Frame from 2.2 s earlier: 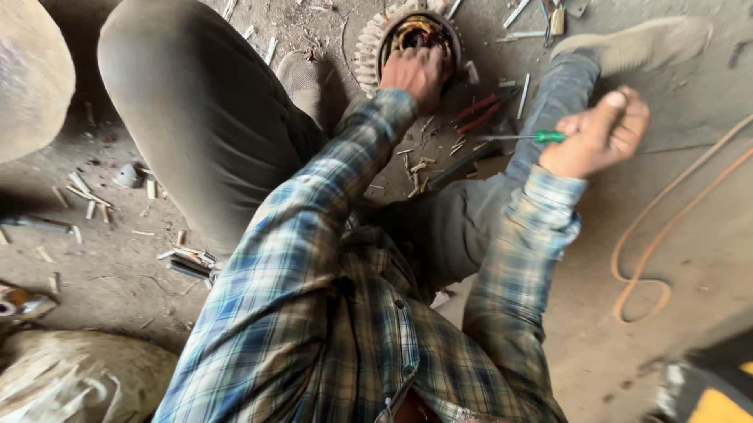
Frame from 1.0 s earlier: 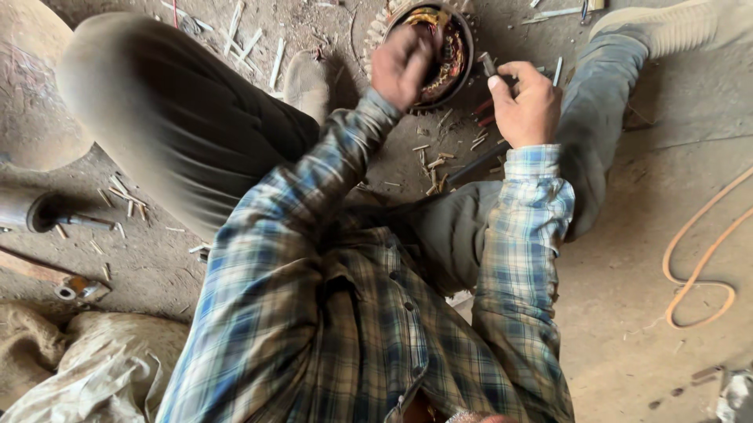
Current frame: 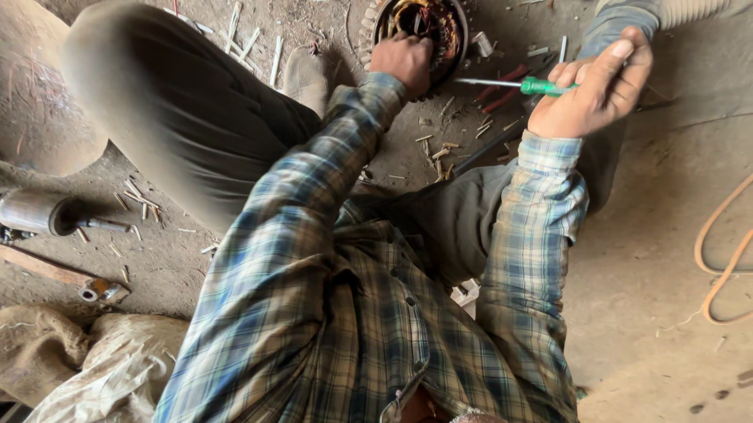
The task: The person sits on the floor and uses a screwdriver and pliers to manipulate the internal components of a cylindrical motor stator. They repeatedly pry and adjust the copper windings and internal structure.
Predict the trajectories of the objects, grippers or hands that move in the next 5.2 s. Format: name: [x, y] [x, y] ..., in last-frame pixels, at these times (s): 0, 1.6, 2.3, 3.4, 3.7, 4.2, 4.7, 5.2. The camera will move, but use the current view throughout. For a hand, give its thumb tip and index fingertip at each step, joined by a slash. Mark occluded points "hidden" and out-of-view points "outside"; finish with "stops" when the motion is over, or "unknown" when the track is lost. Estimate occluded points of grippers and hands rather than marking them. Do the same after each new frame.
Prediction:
green-handled screwdriver: [515, 85] [515, 100] [466, 90] [463, 69] [462, 63] [456, 62] [465, 54] [458, 51]
cylindrical motor stator with copper windings: [418, 35] hidden [404, 25] [413, 32] [412, 36] [411, 30] [408, 23] [405, 24]
right hand: [620, 44]/[619, 29] [611, 49]/[610, 39] [470, 117]/[478, 102] [468, 92]/[473, 80] [466, 94]/[470, 78] [457, 90]/[462, 79] [465, 73]/[485, 57] [451, 70]/[461, 61]

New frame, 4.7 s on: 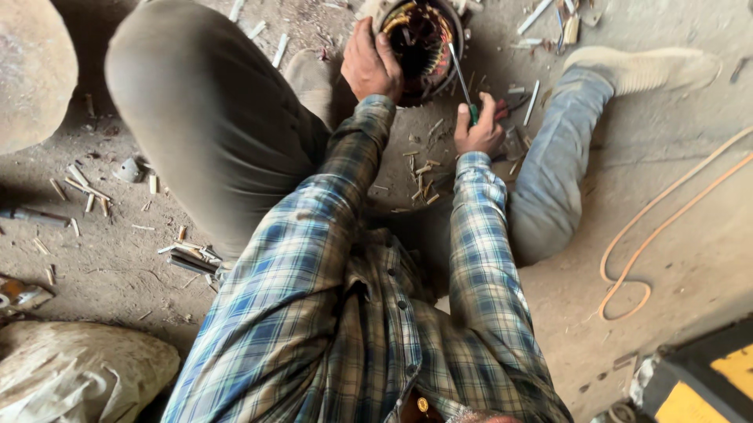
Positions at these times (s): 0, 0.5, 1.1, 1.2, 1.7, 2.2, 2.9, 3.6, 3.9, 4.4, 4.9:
green-handled screwdriver: [464, 86] [449, 77] [502, 102] [501, 101] [465, 127] [474, 118] [448, 107] [451, 90] [453, 92] [444, 92] [452, 114]
cylindrical motor stator with copper windings: [416, 47] [413, 47] [409, 56] [409, 56] [422, 60] [427, 64] [427, 61] [428, 59] [423, 65] [424, 67] [419, 62]
left hand: [380, 35]/[365, 17] [378, 42]/[359, 24] [462, 82]/[481, 54] [462, 80]/[481, 53] [420, 73]/[418, 67] [421, 80]/[421, 74] [421, 78]/[434, 57] [419, 86]/[423, 63] [417, 94]/[419, 73] [416, 97]/[419, 70] [450, 71]/[445, 60]
right hand: [461, 105]/[481, 93] [441, 93]/[450, 86] [485, 120]/[494, 111] [481, 130]/[492, 121] [462, 153]/[474, 141] [472, 142]/[480, 129] [436, 133]/[448, 127] [448, 118]/[457, 106] [447, 113]/[459, 100] [441, 106]/[444, 97] [455, 132]/[460, 122]

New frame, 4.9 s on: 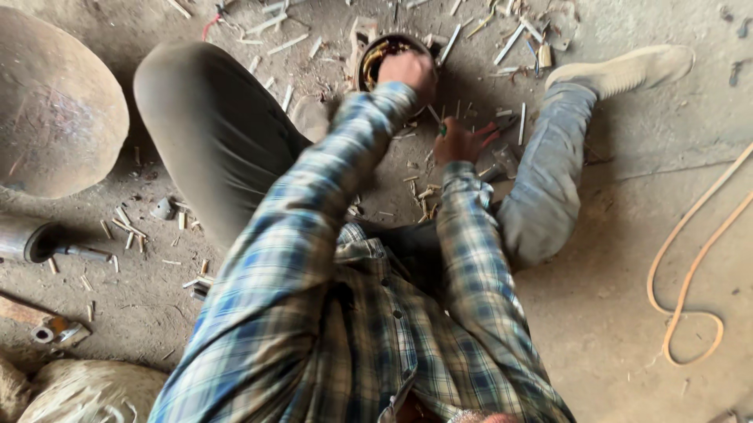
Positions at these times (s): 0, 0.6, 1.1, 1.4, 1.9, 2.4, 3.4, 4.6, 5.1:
green-handled screwdriver: [435, 118] [440, 136] [446, 136] [444, 132] [434, 120] [439, 122] [425, 121] [431, 92] [430, 93]
cylindrical motor stator with copper windings: [394, 71] [380, 77] [385, 67] [394, 57] [398, 66] [402, 75] [401, 69] [400, 54] [402, 64]
left hand: [423, 76]/[418, 68] [409, 88]/[411, 82] [437, 69]/[428, 59] [444, 76]/[429, 67] [385, 60]/[373, 62] [365, 49]/[361, 47] [364, 57]/[353, 41] [363, 50]/[350, 31] [368, 50]/[352, 31]
right hand: [441, 133]/[444, 124] [451, 168]/[451, 162] [451, 168]/[453, 159] [450, 164]/[452, 155] [441, 146]/[448, 135] [441, 147]/[445, 137] [421, 146]/[433, 139] [421, 104]/[434, 82] [435, 123]/[439, 123]

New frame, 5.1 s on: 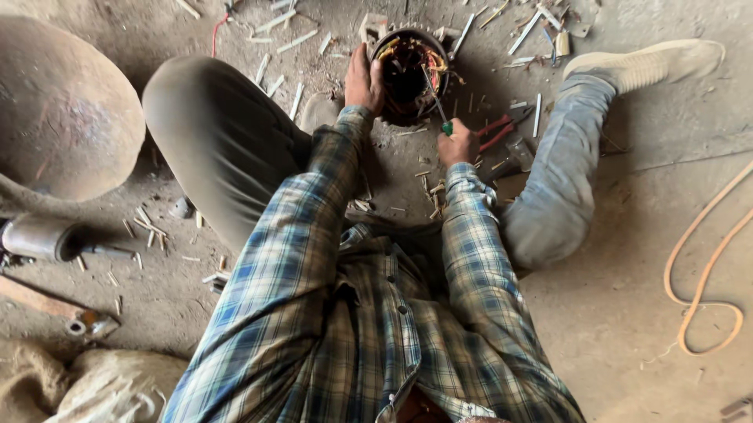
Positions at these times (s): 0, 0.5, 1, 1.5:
green-handled screwdriver: [438, 101] [510, 155] [477, 126] [492, 139]
cylindrical motor stator with copper windings: [408, 73] [390, 77] [382, 74] [384, 81]
left hand: [373, 61]/[358, 41] [426, 95]/[430, 83] [427, 110]/[414, 91] [429, 106]/[421, 100]
right hand: [443, 132]/[447, 132] [499, 184]/[501, 178] [465, 160]/[465, 157] [467, 168]/[466, 164]

